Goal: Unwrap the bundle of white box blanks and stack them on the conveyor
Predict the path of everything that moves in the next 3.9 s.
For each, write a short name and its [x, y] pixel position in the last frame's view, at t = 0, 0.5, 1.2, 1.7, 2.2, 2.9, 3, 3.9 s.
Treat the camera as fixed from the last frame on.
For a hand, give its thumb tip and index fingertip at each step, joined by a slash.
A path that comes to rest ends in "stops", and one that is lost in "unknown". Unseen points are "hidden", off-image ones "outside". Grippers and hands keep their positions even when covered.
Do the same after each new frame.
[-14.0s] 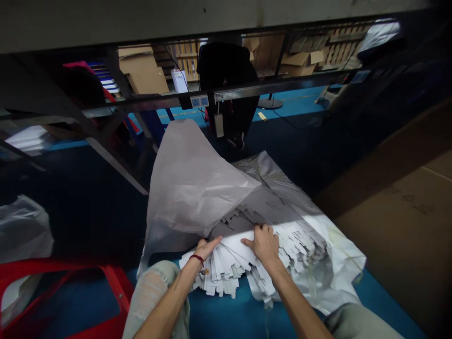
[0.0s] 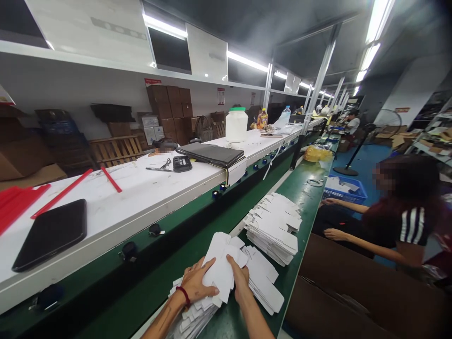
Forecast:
stack of white box blanks: [223, 264] [221, 265] [221, 268] [218, 273] [225, 274] [266, 288] [248, 266] [223, 277]
stack of white box blanks: [196, 311] [191, 325] [191, 321] [189, 318] [195, 320] [204, 298] [203, 297] [190, 315]
left hand: [217, 291]/[214, 260] [215, 304]/[210, 264] [213, 311]/[202, 266] [204, 320]/[193, 272] [200, 331]/[189, 276] [190, 334]/[196, 298] [191, 338]/[198, 299] [170, 315]/[167, 306]
right hand: [234, 254]/[232, 254] [232, 253]/[235, 250] [230, 258]/[233, 253] [229, 263]/[237, 256] [239, 260]/[238, 258] [272, 279]/[264, 279] [254, 253]/[247, 255] [228, 261]/[225, 264]

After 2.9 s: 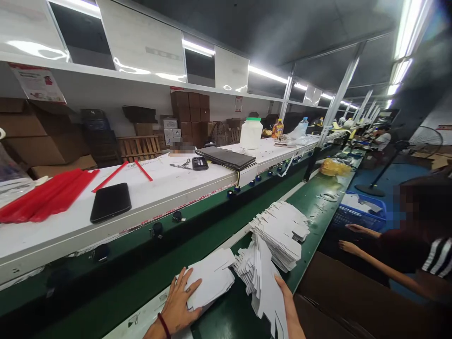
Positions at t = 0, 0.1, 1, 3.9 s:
stack of white box blanks: [263, 280] [249, 260] [226, 267] outside
stack of white box blanks: [207, 281] [207, 280] [194, 294] [210, 286]
left hand: [193, 307]/[201, 280] [194, 310]/[202, 280] [178, 288]/[175, 283] outside
right hand: [270, 272]/[263, 273] [256, 249]/[250, 250] [232, 254]/[228, 257] unknown

